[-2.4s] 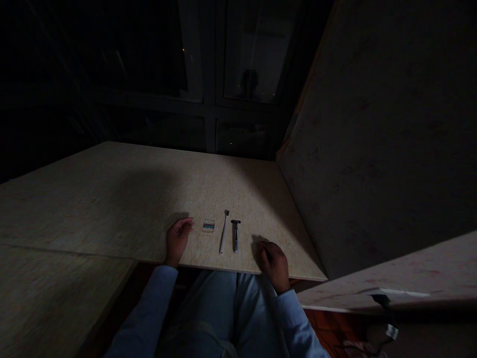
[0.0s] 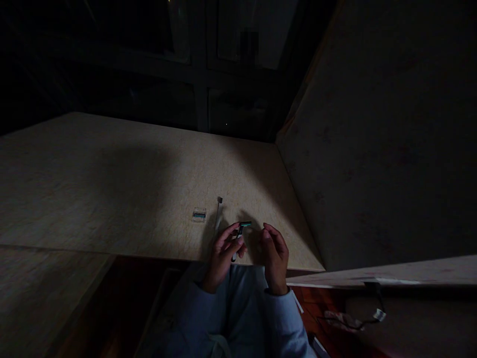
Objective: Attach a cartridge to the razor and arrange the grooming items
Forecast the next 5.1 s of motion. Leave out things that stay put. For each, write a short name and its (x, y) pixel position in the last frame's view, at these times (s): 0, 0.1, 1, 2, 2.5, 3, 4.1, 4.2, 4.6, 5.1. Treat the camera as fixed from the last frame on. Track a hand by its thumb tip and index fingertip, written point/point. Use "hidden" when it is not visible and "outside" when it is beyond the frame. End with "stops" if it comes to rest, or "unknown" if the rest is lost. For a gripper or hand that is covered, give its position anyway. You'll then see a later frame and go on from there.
silver and black razor handle: (238, 244) (239, 243) (239, 239) (242, 240) (239, 238) (241, 234) (244, 228) (241, 225) (241, 226) (236, 233)
black and green razor cartridge: (245, 224) (247, 224) (250, 227) (257, 229) (262, 230) (264, 230) (281, 234) (281, 233) (279, 233) (271, 234)
left hand: (243, 237)/(240, 224) (242, 238)/(239, 224) (243, 242)/(241, 230) (246, 242)/(245, 230) (244, 241)/(240, 227) (240, 237)/(240, 225) (246, 227)/(246, 216) (242, 224)/(243, 215) (242, 223)/(240, 216) (219, 224)/(221, 221)
right hand: (265, 233)/(263, 227) (258, 232)/(258, 221) (248, 234)/(248, 223) (259, 236)/(258, 225) (267, 234)/(261, 226) (269, 233)/(262, 226) (287, 236)/(281, 231) (287, 236)/(280, 231) (285, 236)/(277, 230) (277, 238)/(270, 231)

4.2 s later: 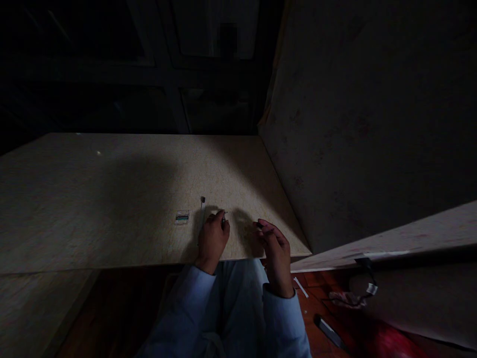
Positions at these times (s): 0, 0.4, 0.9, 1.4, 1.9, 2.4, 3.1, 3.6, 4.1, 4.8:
silver and black razor handle: (223, 223) (222, 223) (215, 231) stops
black and green razor cartridge: (259, 225) (257, 225) (248, 227) (230, 233) (204, 227) (206, 228) (203, 232) (211, 233) (213, 233) (196, 238)
white toothbrush with dark bristles: (202, 217) (202, 217) (201, 217) (197, 233) (182, 245) (181, 252) (178, 254) (184, 257) (188, 261) (165, 252)
left hand: (225, 221)/(226, 212) (225, 220)/(223, 213) (202, 225)/(205, 221) (201, 240)/(195, 235) (179, 261)/(184, 251) (180, 266)/(187, 260) (175, 268)/(182, 258) (182, 270)/(188, 260) (185, 278)/(191, 267) (173, 258)/(185, 247)
right hand: (265, 227)/(260, 222) (262, 227)/(257, 222) (253, 230)/(248, 224) (236, 234)/(228, 226) (207, 231)/(204, 217) (205, 232)/(207, 218) (201, 238)/(205, 222) (208, 238)/(212, 221) (212, 235)/(215, 220) (193, 250)/(200, 227)

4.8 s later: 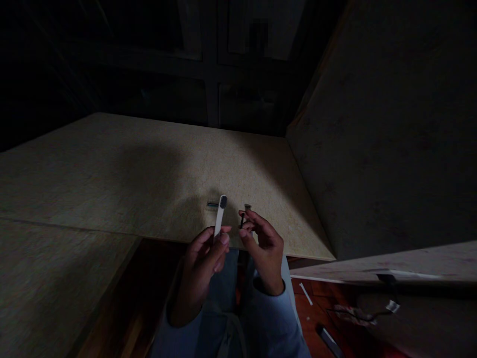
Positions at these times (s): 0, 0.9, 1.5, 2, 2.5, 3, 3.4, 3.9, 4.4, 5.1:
black and green razor cartridge: (242, 221) (233, 232) (234, 242) (245, 240) (263, 228) (265, 227) (267, 224) (264, 231) (267, 224) (271, 229)
white toothbrush with dark bristles: (218, 228) (214, 227) (222, 229) (228, 231) (240, 231) (249, 236) (252, 242) (245, 232) (252, 242) (251, 237)
left hand: (226, 233)/(228, 228) (225, 224)/(224, 241) (231, 229)/(235, 243) (230, 227)/(241, 248) (237, 237)/(242, 239) (245, 243)/(244, 264) (248, 247)/(244, 271) (245, 237)/(245, 252) (248, 248)/(247, 266) (247, 244)/(249, 256)
right hand: (240, 231)/(246, 212) (239, 235)/(237, 232) (235, 258)/(233, 230) (245, 255)/(242, 232) (265, 237)/(260, 222) (264, 233)/(263, 220) (269, 233)/(263, 220) (264, 237)/(260, 224) (269, 233)/(265, 220) (273, 235)/(266, 220)

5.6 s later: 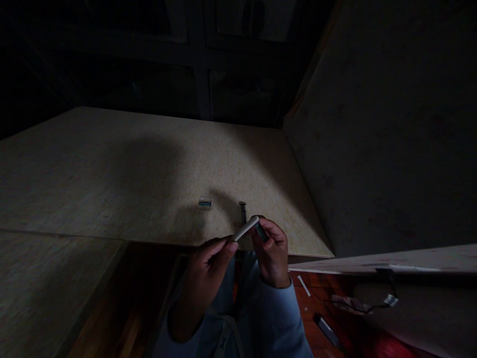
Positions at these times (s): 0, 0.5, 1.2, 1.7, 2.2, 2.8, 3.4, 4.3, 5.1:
black and green razor cartridge: (262, 232) (262, 224) (264, 225) (267, 223) (271, 216) (268, 210) (268, 211) (308, 218) (294, 218)
white toothbrush with dark bristles: (239, 235) (246, 245) (237, 229) (228, 223) (225, 211) (228, 204) (232, 209) hidden (280, 215)
left hand: (235, 244)/(240, 247) (243, 252)/(240, 271) (233, 238)/(238, 240) (229, 232)/(232, 230) (225, 217)/(224, 212) (228, 207)/(228, 205) (232, 213)/(231, 208) unknown
right hand: (266, 242)/(259, 222) (268, 238)/(260, 220) (270, 234)/(258, 219) (276, 230)/(262, 217) (273, 223)/(269, 212) (267, 216)/(270, 208) (267, 217)/(269, 209) (313, 225)/(306, 213) (299, 225)/(291, 213)

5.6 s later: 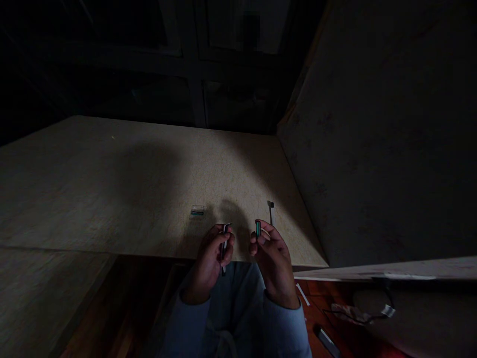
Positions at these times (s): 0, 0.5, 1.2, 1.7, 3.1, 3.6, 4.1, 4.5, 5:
silver and black razor handle: (223, 249) (213, 247) (213, 243) (221, 249) (227, 253) stops
black and green razor cartridge: (258, 229) (238, 235) (228, 237) (228, 242) (239, 252) stops
left hand: (232, 234)/(230, 232) (228, 235)/(230, 234) (226, 238)/(226, 242) (223, 243)/(230, 249) (226, 248)/(230, 264) (229, 252)/(227, 274) stops
right hand: (259, 236)/(258, 224) (239, 243)/(237, 233) (235, 241)/(232, 236) (231, 241)/(226, 236) (238, 266)/(237, 240) stops

